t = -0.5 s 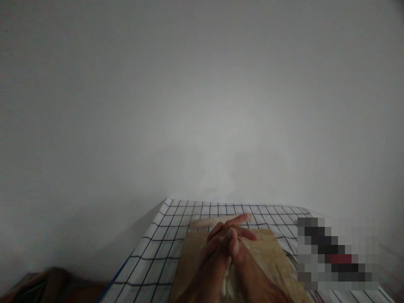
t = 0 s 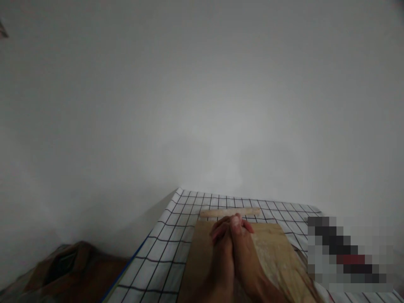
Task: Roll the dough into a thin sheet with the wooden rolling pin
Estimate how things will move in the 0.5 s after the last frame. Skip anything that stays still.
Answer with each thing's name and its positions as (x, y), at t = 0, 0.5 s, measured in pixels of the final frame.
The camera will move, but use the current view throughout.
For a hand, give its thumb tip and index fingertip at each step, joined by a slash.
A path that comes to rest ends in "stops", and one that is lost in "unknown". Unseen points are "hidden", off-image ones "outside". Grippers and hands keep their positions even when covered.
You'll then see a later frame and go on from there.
lump of white dough: (228, 241) (220, 231)
right hand: (237, 215)/(214, 230) (241, 213)/(229, 203)

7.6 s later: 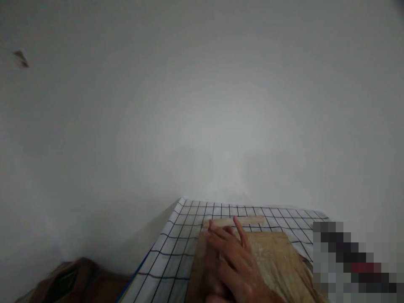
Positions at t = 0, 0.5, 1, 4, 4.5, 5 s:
lump of white dough: (231, 251) (241, 244) (238, 249) (239, 244) (229, 258) hidden
right hand: (212, 283)/(203, 251) (257, 205)/(236, 204) (250, 208)/(229, 210) (250, 212)/(236, 209) (234, 233)/(230, 216) (211, 282)/(213, 227)

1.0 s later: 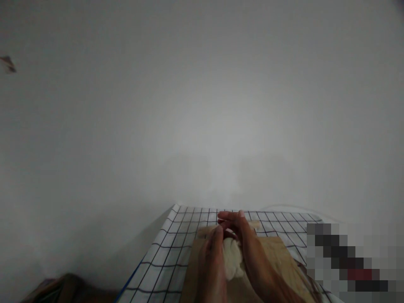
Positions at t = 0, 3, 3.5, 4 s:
lump of white dough: (232, 258) (233, 252) (223, 267) hidden
left hand: (227, 227)/(233, 228) (225, 224)/(232, 226) (221, 230)/(229, 227) (210, 224)/(231, 224)
right hand: (243, 213)/(223, 216) (244, 218)/(230, 215) (228, 240)/(224, 222) (203, 295)/(206, 236)

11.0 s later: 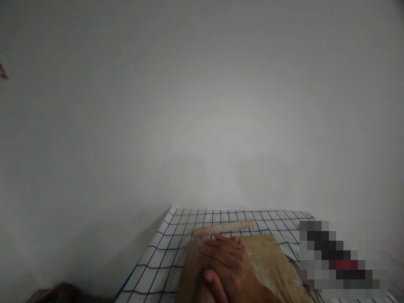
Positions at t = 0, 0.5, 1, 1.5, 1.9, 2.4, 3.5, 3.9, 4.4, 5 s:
lump of white dough: hidden hidden (213, 253) (228, 246) (241, 267) (243, 269) stops
wooden rolling pin: (224, 227) (224, 227) (224, 227) (224, 227) (224, 227) (228, 228) (243, 258) (243, 267) (244, 271) (244, 282)
right hand: (210, 276)/(198, 258) (206, 287)/(197, 261) (209, 283)/(206, 233) (250, 243)/(243, 220) (266, 236)/(261, 230) (268, 237)/(261, 235) (256, 239)/(262, 250) (263, 255)/(265, 261) (268, 268)/(262, 263) (266, 275)/(265, 285)

